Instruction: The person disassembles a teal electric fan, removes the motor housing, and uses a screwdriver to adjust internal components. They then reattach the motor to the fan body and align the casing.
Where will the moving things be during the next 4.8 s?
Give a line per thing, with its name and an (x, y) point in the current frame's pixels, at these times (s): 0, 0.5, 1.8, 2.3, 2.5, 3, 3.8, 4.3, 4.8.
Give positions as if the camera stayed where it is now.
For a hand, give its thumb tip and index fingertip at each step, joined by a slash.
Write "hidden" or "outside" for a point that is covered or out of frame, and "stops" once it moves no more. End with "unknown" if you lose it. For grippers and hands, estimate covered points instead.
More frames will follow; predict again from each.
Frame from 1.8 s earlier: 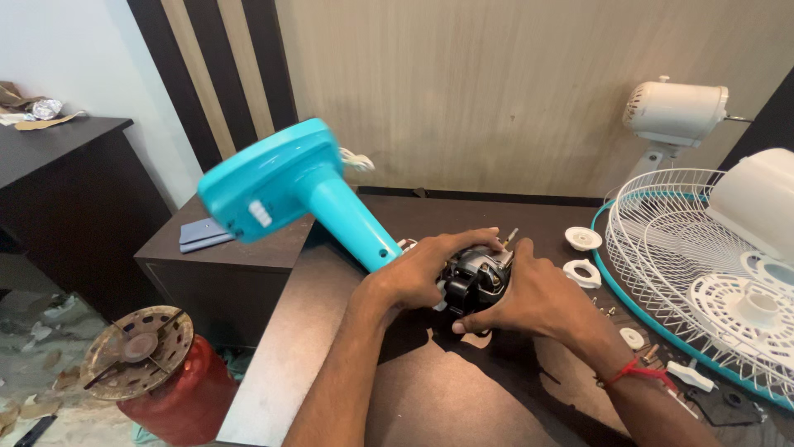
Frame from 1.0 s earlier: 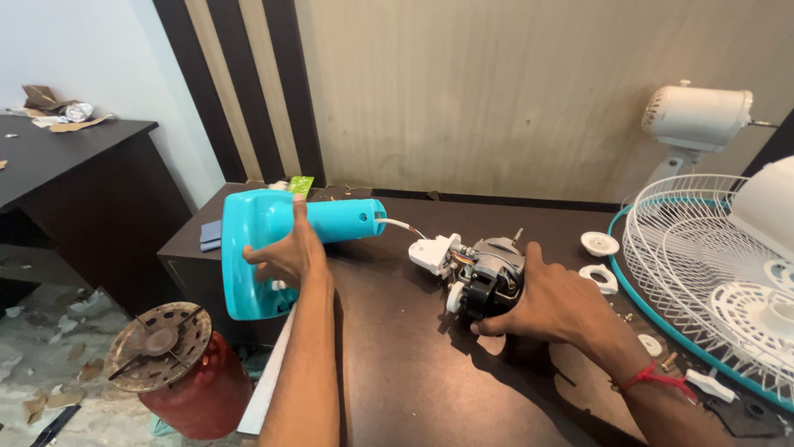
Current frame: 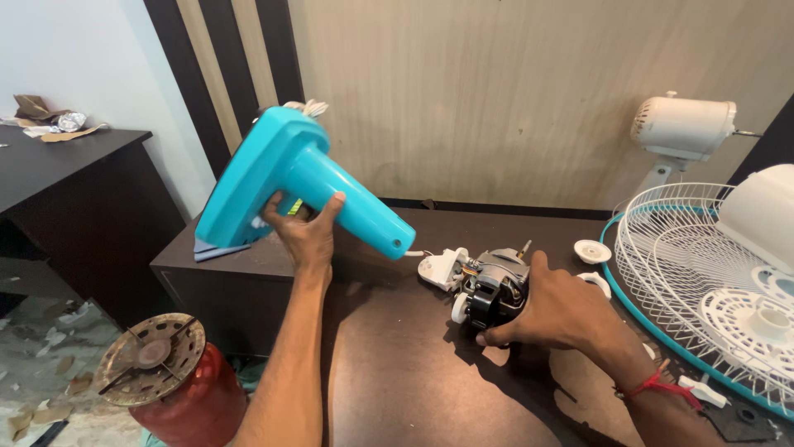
teal fan base with neck: (292, 178) (352, 178) (408, 203) (450, 210) stops
metal fan motor: (496, 287) (517, 298) (485, 328) (461, 345) (457, 341) (462, 352) stops
green-handled screwdriver: hidden hidden hidden (605, 377) (605, 377) (556, 326) (568, 294) (663, 310) (732, 342)
left hand: (343, 196)/(275, 186) (385, 202)/(336, 178) (398, 262)/(386, 206) (410, 272)/(422, 216) (418, 268)/(417, 216) (426, 289)/(409, 221) (431, 255)/(406, 230) (430, 255)/(415, 233) (435, 256)/(428, 236)
right hand: (489, 342)/(542, 279) (530, 361)/(557, 283) (486, 366)/(528, 314) (438, 376)/(513, 355) (428, 370)/(508, 354) (513, 340)/(538, 307) (561, 305)/(571, 267) (653, 316)/(655, 297) (749, 349)/(766, 323)

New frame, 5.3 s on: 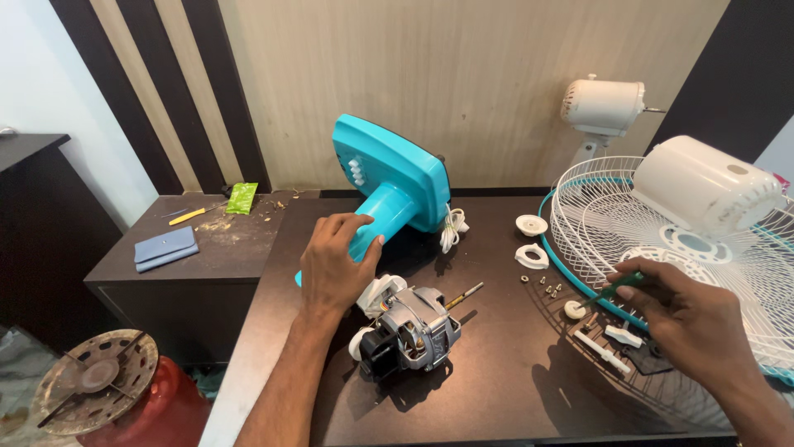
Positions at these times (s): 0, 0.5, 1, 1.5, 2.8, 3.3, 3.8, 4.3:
green-handled screwdriver: (613, 288) (614, 283) (608, 290) (587, 297) (543, 310) (500, 335) (458, 369) (449, 387)
small cream plastic gear: (574, 309) (574, 309) (574, 309) (556, 312) (541, 305) (496, 327) (454, 361) (441, 377)
left hand: (377, 240)/(370, 222) (377, 240)/(370, 222) (377, 243)/(370, 225) (377, 243)/(370, 225) (367, 242)/(357, 223) (361, 380)/(380, 314) (382, 387)/(394, 328) (401, 398)/(391, 330)
right hand: (627, 297)/(621, 268) (629, 290)/(625, 261) (625, 295)/(621, 269) (590, 299)/(598, 283) (557, 333)/(553, 300) (524, 348)/(508, 327) (483, 383)/(464, 350) (472, 402)/(446, 370)

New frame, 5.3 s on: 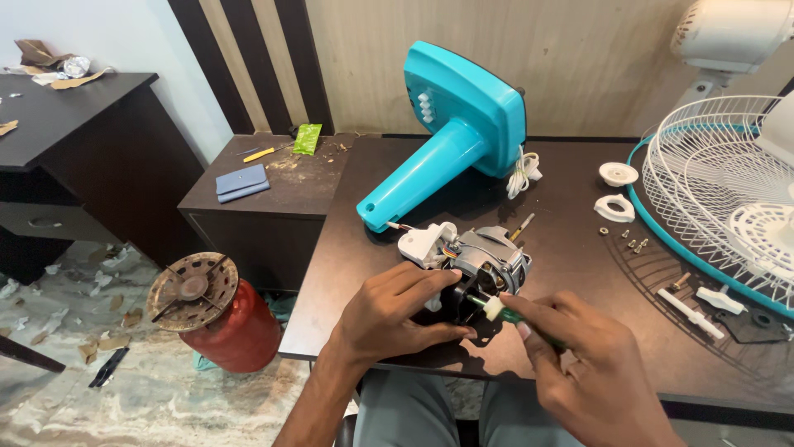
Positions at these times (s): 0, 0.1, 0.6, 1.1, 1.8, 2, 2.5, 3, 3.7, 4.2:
green-handled screwdriver: (509, 315) (502, 314) (489, 315) (488, 319) (489, 315) (490, 318) (523, 335) (520, 326) (509, 324) (545, 318)
small cream plastic gear: (493, 308) (488, 306) (465, 302) (464, 309) hidden hidden hidden hidden hidden hidden
left hand: (468, 336)/(454, 276) (469, 335)/(454, 276) (465, 335)/(453, 276) (472, 330)/(458, 294) (468, 319)/(462, 293) (465, 313)/(459, 290) (455, 314)/(456, 294) (457, 308)/(445, 273) (451, 303)/(447, 278) (452, 303)/(446, 271)
right hand: (528, 336)/(504, 296) (525, 340)/(500, 295) (482, 326)/(470, 297) (488, 331)/(476, 296) (485, 330)/(487, 303) (486, 337)/(490, 302) (528, 351)/(525, 326) (531, 338)/(530, 324) (517, 337)/(520, 321) (551, 322)/(556, 304)

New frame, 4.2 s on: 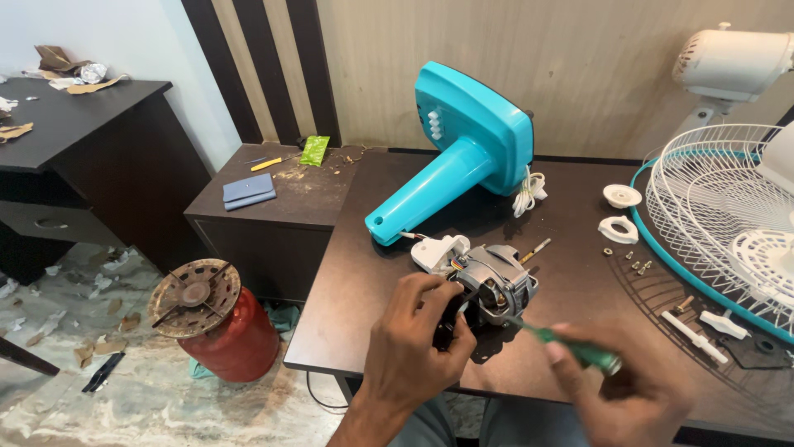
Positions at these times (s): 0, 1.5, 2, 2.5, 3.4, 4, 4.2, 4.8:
metal fan motor: (491, 281) (487, 268) (485, 267) (483, 262) (482, 252) stops
green-handled screwdriver: (552, 338) (553, 333) (473, 332) (479, 314) stops
left hand: (460, 319)/(455, 287) (443, 279)/(459, 240) (447, 282)/(457, 243) (448, 286)/(459, 244) (451, 275)/(450, 244) (444, 274)/(449, 243) stops
right hand: (558, 342)/(564, 324) (523, 305)/(543, 296) (459, 349)/(467, 326) (473, 330)/(470, 308) (473, 322)/(466, 301) stops

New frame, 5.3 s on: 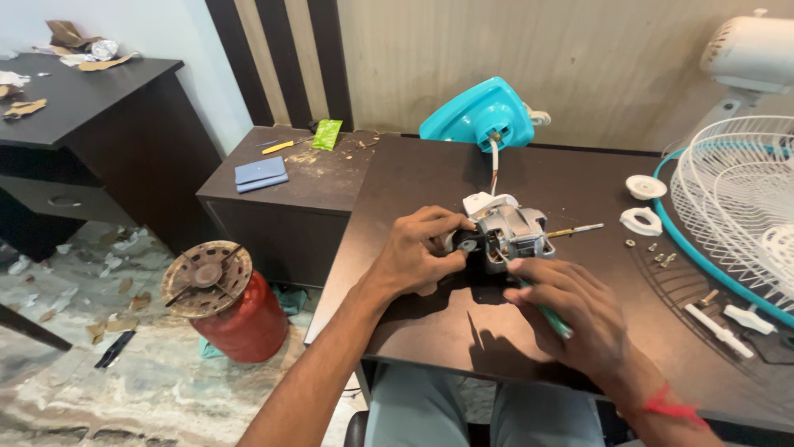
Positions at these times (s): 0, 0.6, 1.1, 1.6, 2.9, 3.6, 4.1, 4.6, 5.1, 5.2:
green-handled screwdriver: (537, 302) (785, 324) (779, 330) (750, 336) (547, 327) (497, 299) (486, 299) (481, 288) (492, 291) (496, 294)
white plastic pin shaft: (718, 330) (718, 330) (718, 330) (712, 327) (504, 279) (472, 260) (465, 256) stops
right hand: (507, 299)/(526, 286) (765, 314)/(767, 297) (783, 354)/(754, 309) (718, 350)/(730, 323) (509, 298)/(519, 280) (472, 280)/(481, 266) (467, 279)/(466, 257) (475, 272)/(470, 260) (464, 276)/(480, 253) (467, 277)/(482, 255)

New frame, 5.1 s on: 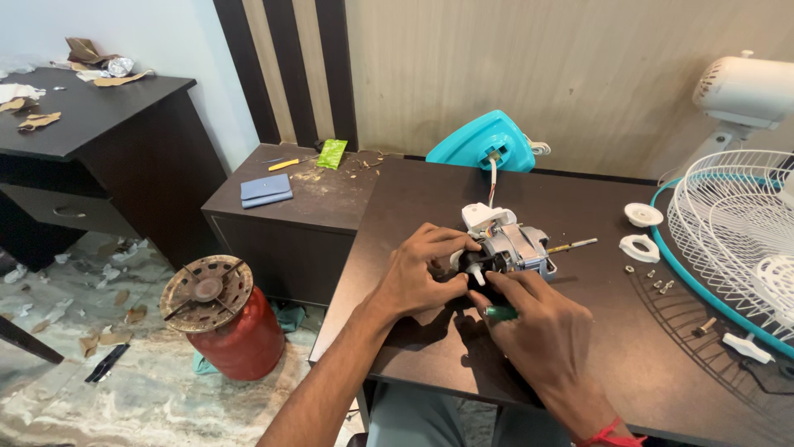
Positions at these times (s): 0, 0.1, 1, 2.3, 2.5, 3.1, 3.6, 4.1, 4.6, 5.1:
green-handled screwdriver: (501, 314) (505, 316) (620, 307) (634, 321) stops
black plastic gearbox cover: hidden hidden (785, 381) (776, 386) (789, 392) (770, 347) (609, 308) (497, 294) (514, 262) (545, 182)
right hand: (475, 298)/(491, 275) (478, 299)/(493, 278) (610, 322)/(615, 301) (750, 388)/outside (754, 398)/outside (749, 354)/outside (632, 315)/(601, 285) (503, 297)/(498, 255) (522, 267)/(523, 242) (551, 149)/(535, 172)

